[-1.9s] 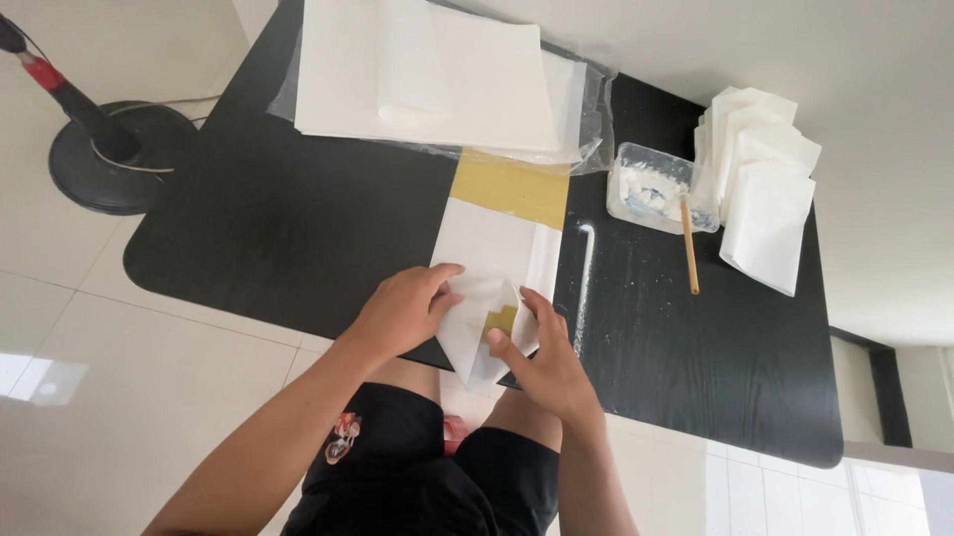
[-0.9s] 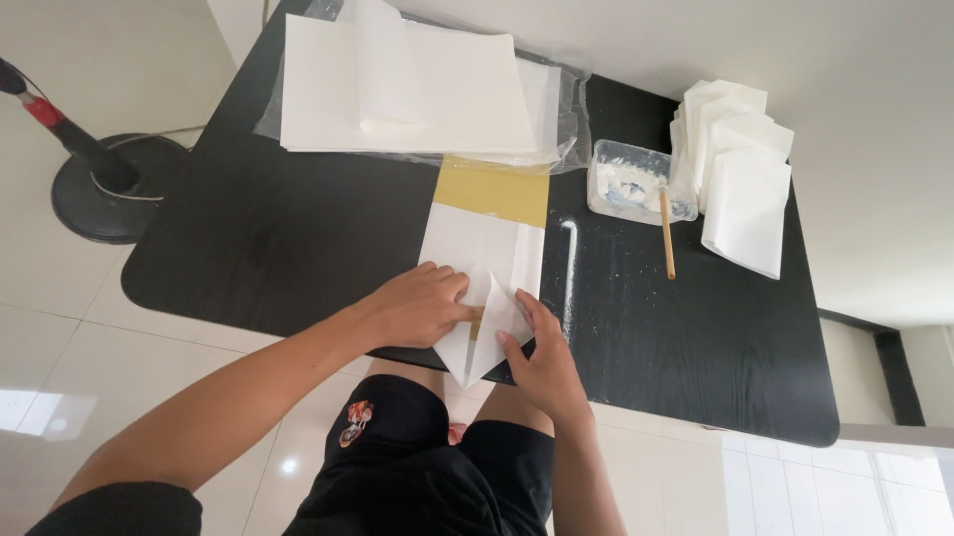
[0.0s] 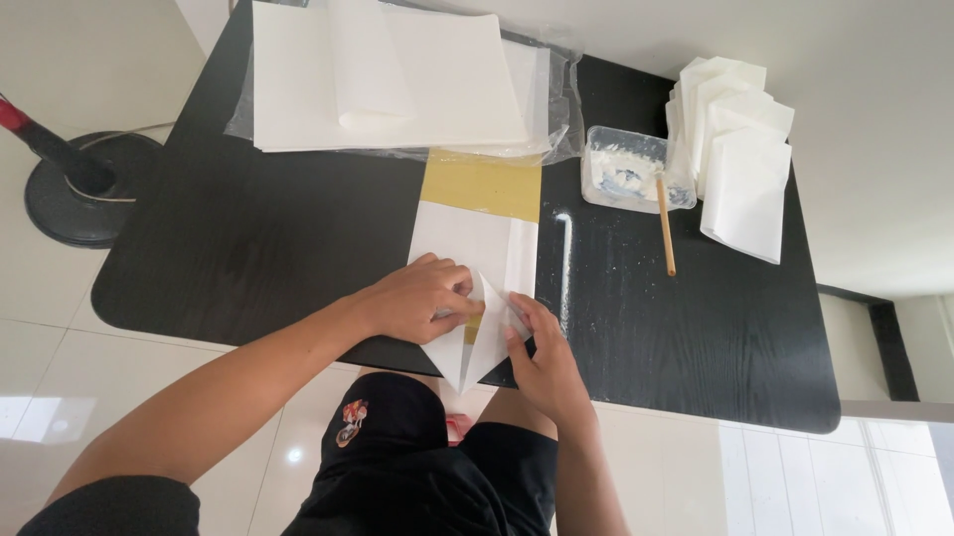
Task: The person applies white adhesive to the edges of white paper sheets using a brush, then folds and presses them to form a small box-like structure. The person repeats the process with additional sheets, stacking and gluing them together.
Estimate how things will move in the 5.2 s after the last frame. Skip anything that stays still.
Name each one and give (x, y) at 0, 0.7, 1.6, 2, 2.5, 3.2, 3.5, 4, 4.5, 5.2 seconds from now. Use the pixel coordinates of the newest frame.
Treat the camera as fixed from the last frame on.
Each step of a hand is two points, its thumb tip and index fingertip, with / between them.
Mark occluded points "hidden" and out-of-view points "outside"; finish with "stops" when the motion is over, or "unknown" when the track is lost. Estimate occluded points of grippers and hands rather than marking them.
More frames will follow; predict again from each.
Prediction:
left hand: (465, 319)/(472, 322) (466, 312)/(477, 303) (467, 309)/(478, 293) (469, 309)/(481, 278) (466, 307)/(466, 273) (455, 349)/(462, 299) (448, 364)/(449, 311) (472, 355)/(452, 276) (440, 385)/(457, 364) (451, 356)/(439, 354)
right hand: (511, 330)/(512, 295) (490, 338)/(500, 301) (492, 336)/(505, 299) (492, 333)/(500, 297) (490, 328)/(486, 288) (487, 314)/(481, 275) (480, 366)/(486, 325) (472, 351)/(489, 291) (485, 395)/(472, 374) (475, 368)/(481, 359)

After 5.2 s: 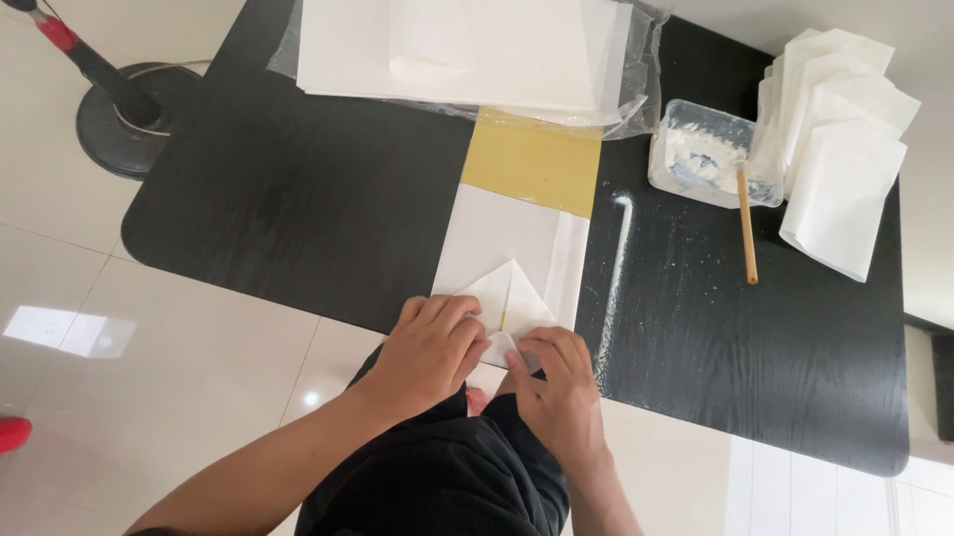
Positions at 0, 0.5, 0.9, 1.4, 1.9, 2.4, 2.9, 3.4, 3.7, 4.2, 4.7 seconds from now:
white paper bag wrapped around a yellow card: (517, 250) (516, 250) (518, 253) (518, 252) (521, 252) (522, 253) (519, 253) (518, 252) (517, 248) (525, 223) (524, 223)
left hand: (486, 340)/(473, 336) (481, 374)/(477, 351) (463, 358)/(455, 353) (467, 348)/(453, 345) (501, 322)/(482, 308) (481, 290)/(484, 259) (479, 305)/(484, 308) (460, 366)/(498, 339) (500, 336)/(484, 333) (505, 282)/(506, 259) (513, 269)/(506, 241)
right hand: (511, 357)/(518, 348) (521, 376)/(522, 373) (529, 374)/(526, 368) (523, 374)/(533, 374) (510, 332)/(538, 321) (538, 310)/(542, 298) (540, 320)/(531, 307) (535, 377)/(504, 335) (510, 341)/(517, 321) (521, 285)/(536, 267) (689, 270)/(736, 268)

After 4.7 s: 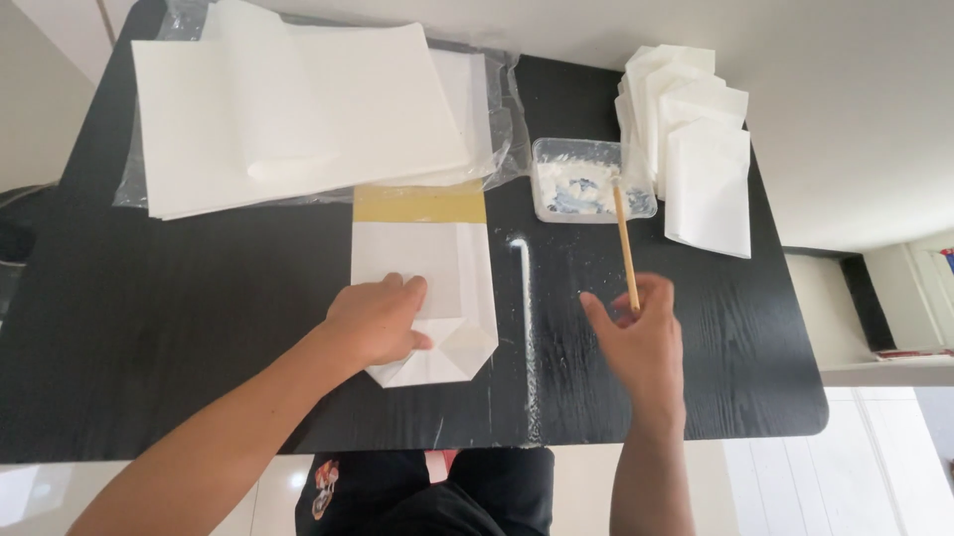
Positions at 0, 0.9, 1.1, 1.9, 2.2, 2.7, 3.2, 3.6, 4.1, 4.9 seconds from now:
wooden-handled glue brush: (625, 243) (686, 178) (679, 175) (703, 169) (705, 167) (674, 187) (552, 233) (567, 244) (565, 223) (560, 230)
left hand: (425, 340)/(412, 312) (431, 345)/(410, 319) (423, 348)/(404, 314) (413, 311)/(397, 315) (413, 304)/(398, 312) (415, 297)/(403, 304) (409, 305)/(396, 309) stops
right hand: (585, 302)/(629, 287) (663, 173)/(650, 180) (652, 174)/(639, 182) (678, 165)/(662, 173) (685, 163)/(674, 176) (714, 181)/(682, 178) (506, 262)/(512, 249) (508, 262)/(515, 257) (510, 254)/(526, 246) (504, 256)/(519, 250)

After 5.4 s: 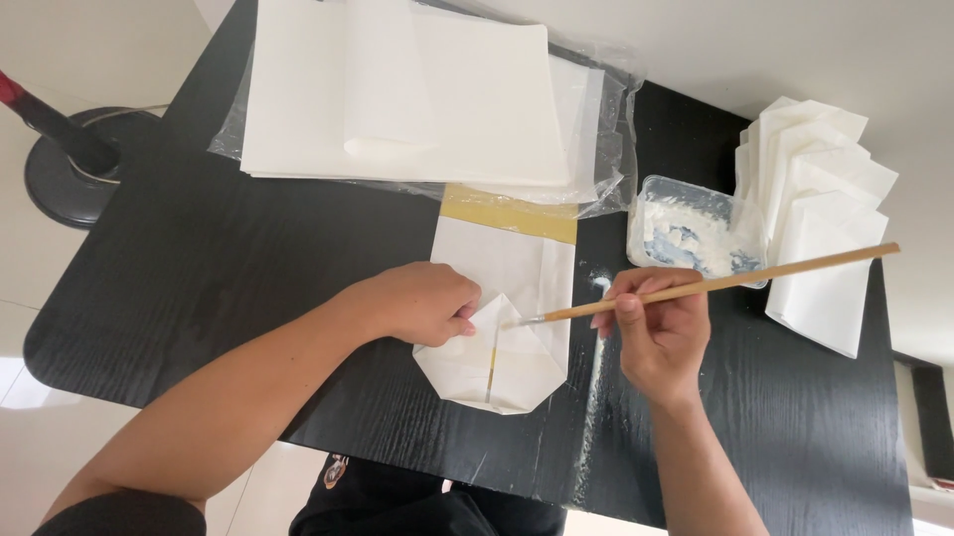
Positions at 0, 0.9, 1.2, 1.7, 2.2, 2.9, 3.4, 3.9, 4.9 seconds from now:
wooden-handled glue brush: (701, 286) (677, 302) (663, 294) (656, 312) (659, 321) (678, 305) (664, 298) (714, 287) (709, 325)
left hand: (469, 327)/(449, 327) (460, 333)/(445, 329) (453, 336)/(444, 332) (447, 331)/(447, 332) (444, 331)/(446, 334) (455, 334)/(451, 327) (455, 333)/(452, 326) (457, 334)/(453, 323) (458, 335)/(466, 309)
right hand: (628, 293)/(643, 293) (600, 296)/(615, 296) (608, 296)/(618, 286) (592, 314)/(600, 303) (588, 319)/(593, 308) (605, 311)/(611, 301) (600, 307)/(601, 295) (637, 312)/(628, 267) (628, 317)/(613, 316)

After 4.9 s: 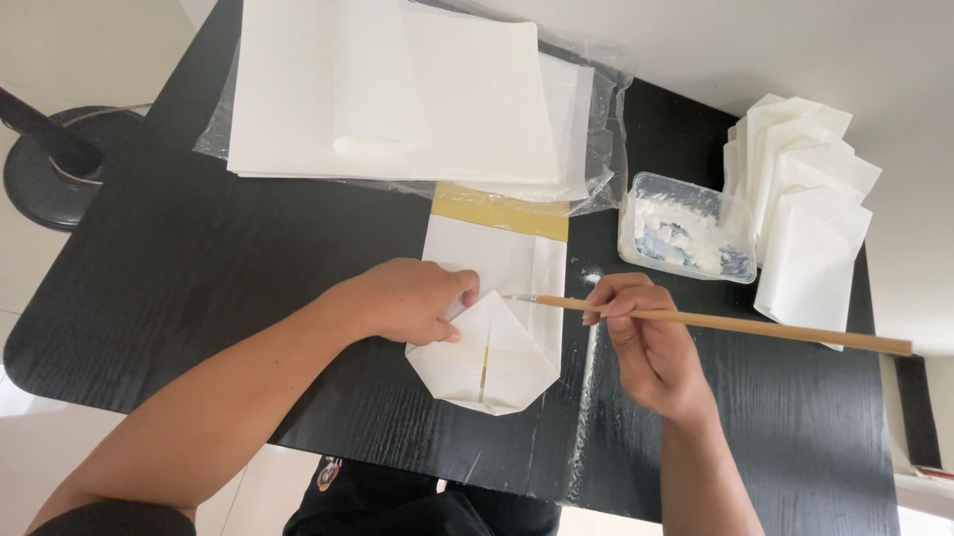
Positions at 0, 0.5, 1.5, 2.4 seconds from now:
wooden-handled glue brush: (701, 320) (673, 308) (659, 320) (667, 331)
left hand: (452, 334)/(460, 308) (455, 336)/(476, 295) (454, 336)/(472, 299) (451, 337)/(453, 317)
right hand: (621, 313)/(606, 313) (602, 323)/(586, 328) (592, 323)/(574, 326) (599, 324)/(578, 325)

